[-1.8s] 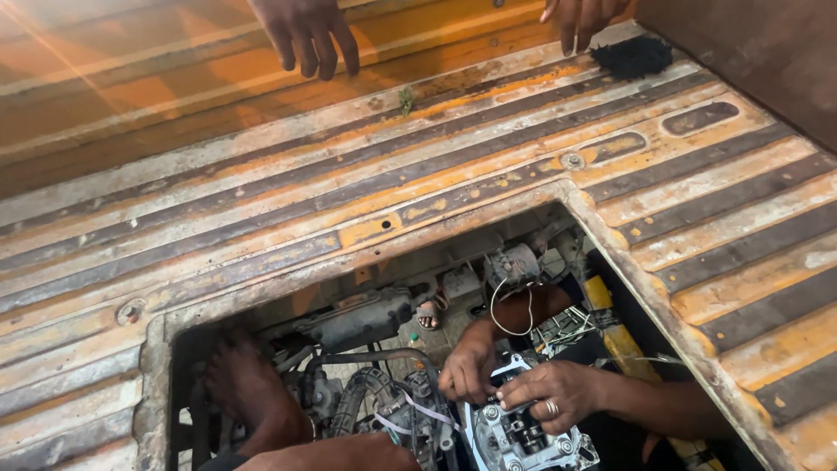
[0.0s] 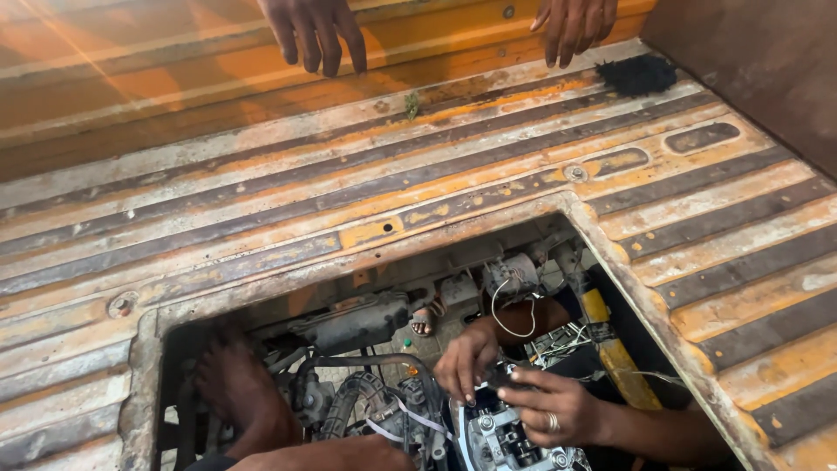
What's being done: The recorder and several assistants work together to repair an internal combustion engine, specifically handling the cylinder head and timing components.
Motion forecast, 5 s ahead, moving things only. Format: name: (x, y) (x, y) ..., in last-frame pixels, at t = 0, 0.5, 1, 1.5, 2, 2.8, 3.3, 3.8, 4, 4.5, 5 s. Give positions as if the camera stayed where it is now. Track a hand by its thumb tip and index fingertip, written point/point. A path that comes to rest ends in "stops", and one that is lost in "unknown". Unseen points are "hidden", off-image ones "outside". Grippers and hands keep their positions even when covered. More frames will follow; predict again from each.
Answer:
thin metal wire: (634, 373) (634, 373) (634, 373) (630, 375) (515, 322) (510, 327) (505, 320) (518, 317) (522, 300) (526, 283) (512, 295)
timing chain: hidden (522, 370) hidden hidden hidden (487, 409) (499, 407) (489, 407) (482, 413) hidden hidden
right hand: (522, 421)/(535, 414) (531, 420)/(530, 407) (528, 440)/(524, 429) (542, 418)/(519, 393) (536, 301)/(516, 296) (558, 308)/(542, 303) (559, 321)/(544, 307) (546, 334)/(541, 315) (510, 340)/(501, 316) (511, 329)/(518, 332) (530, 334)/(526, 313)

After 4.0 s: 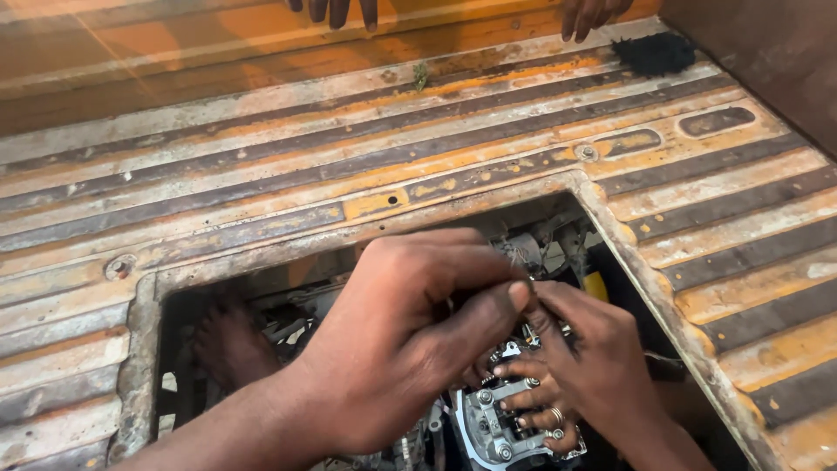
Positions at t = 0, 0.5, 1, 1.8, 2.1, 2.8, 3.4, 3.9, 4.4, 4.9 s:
thin metal wire: (528, 281) (533, 265) (518, 277) (515, 286) (514, 286) (517, 286) (516, 288) stops
left hand: (518, 295)/(525, 303) (534, 294)/(543, 293) (522, 311)/(528, 307) (517, 320)/(522, 319) (517, 322)/(522, 318) (515, 322)/(520, 318) (515, 326)/(521, 321) (518, 329)/(523, 325) stops
right hand: (519, 313)/(511, 290) (518, 306)/(525, 311) (536, 313)/(534, 293) (541, 306)/(533, 300) stops

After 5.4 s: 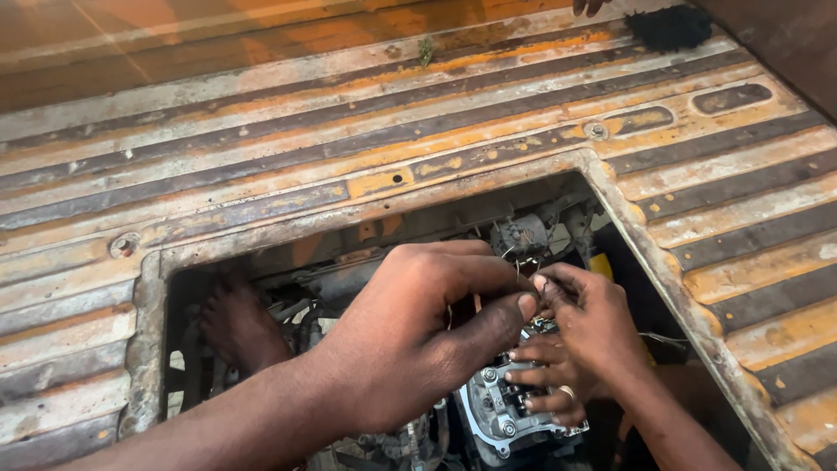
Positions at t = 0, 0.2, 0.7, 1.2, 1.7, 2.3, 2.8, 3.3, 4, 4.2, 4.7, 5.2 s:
thin metal wire: (523, 272) (524, 271) (523, 272) (515, 268) (511, 247) (576, 232) (562, 244) (511, 250) (523, 260) stops
left hand: (526, 309)/(525, 307) (525, 309)/(524, 308) (527, 311)/(522, 310) (515, 302)/(516, 301) (497, 221)/(498, 226) (596, 232)/(581, 244) (571, 251)/(567, 252) (505, 260)/(502, 255) (526, 284)/(516, 292) (527, 287)/(517, 294) (526, 288)/(528, 283) (529, 287)/(529, 286)
right hand: (539, 285)/(537, 279) (539, 288)/(535, 281) (546, 273)/(537, 275) (548, 277)/(537, 274) (531, 297)/(528, 281) (529, 288)/(539, 291) (551, 269)/(537, 255) (544, 266)/(549, 284) (548, 256)/(553, 275) (546, 256)/(550, 277) (549, 250)/(550, 273) (550, 251)/(550, 277)

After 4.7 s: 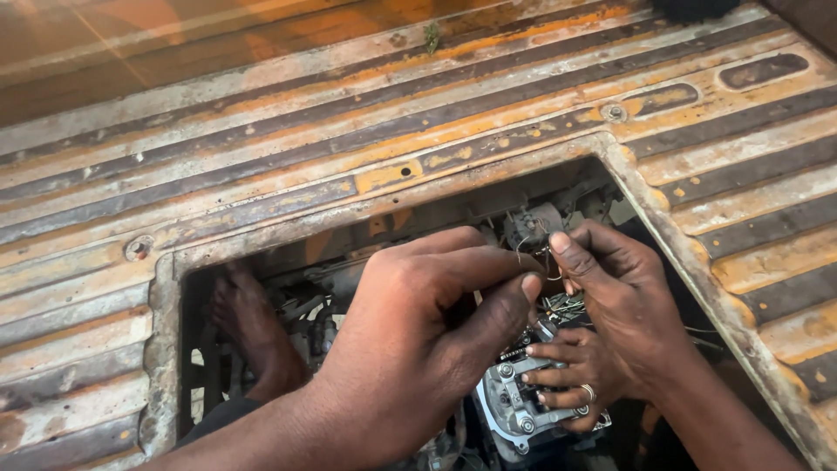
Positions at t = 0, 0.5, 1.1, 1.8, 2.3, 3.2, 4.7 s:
thin metal wire: (534, 258) (535, 258) (534, 258) (534, 256) (535, 255) (531, 255) (558, 293)
timing chain: (515, 352) (521, 353) (523, 351) (525, 349) (527, 349) (532, 347) (501, 328)
left hand: (528, 293)/(531, 285) (530, 292)/(532, 288) (529, 295)/(530, 281) (535, 291)/(536, 289) (536, 286)/(534, 281) (536, 287)/(533, 286) (446, 390)/(448, 372)
right hand: (561, 243)/(562, 267) (562, 244)/(562, 272) (555, 248)/(559, 275) (557, 247)/(558, 274) (557, 243)/(556, 266) (538, 250)/(534, 270) (601, 264)/(605, 272)

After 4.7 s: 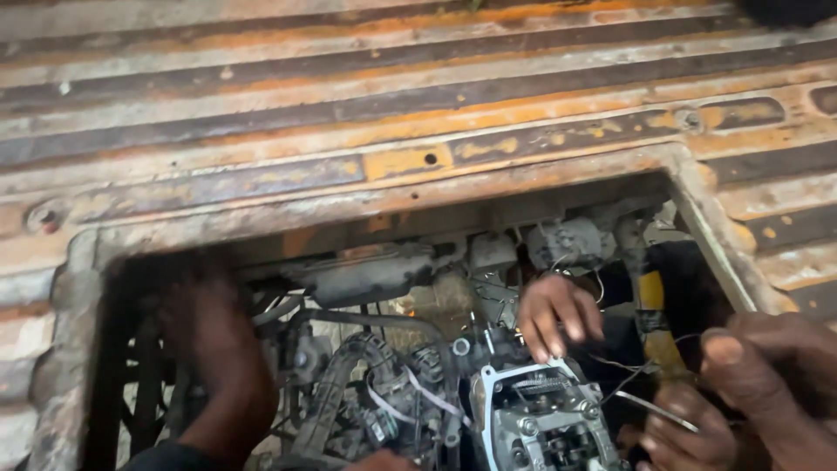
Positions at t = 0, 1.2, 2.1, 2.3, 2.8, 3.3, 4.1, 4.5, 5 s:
thin metal wire: (634, 369) (644, 388) (624, 342) (631, 374) (634, 377) (672, 397) (678, 396) (687, 396) (690, 401)
timing chain: (536, 383) (569, 394) (560, 397) (553, 392) (550, 390) (540, 392) (545, 396) (559, 402) (557, 405)
left hand: (464, 449)/(466, 425) (568, 391)/(571, 368) (562, 409)/(553, 375) (560, 411)/(551, 393) (579, 416)/(570, 406) (551, 391)/(544, 387) (547, 421)/(526, 418) (565, 420)/(543, 406) (567, 425)/(549, 411)
right hand: (713, 352)/(711, 360) (714, 308)/(698, 333) (670, 323)/(659, 343) (670, 324)/(661, 349) (679, 325)/(663, 339) (550, 427)/(547, 426) (564, 400)/(566, 380) (578, 410)/(573, 415) (595, 417)/(587, 416)

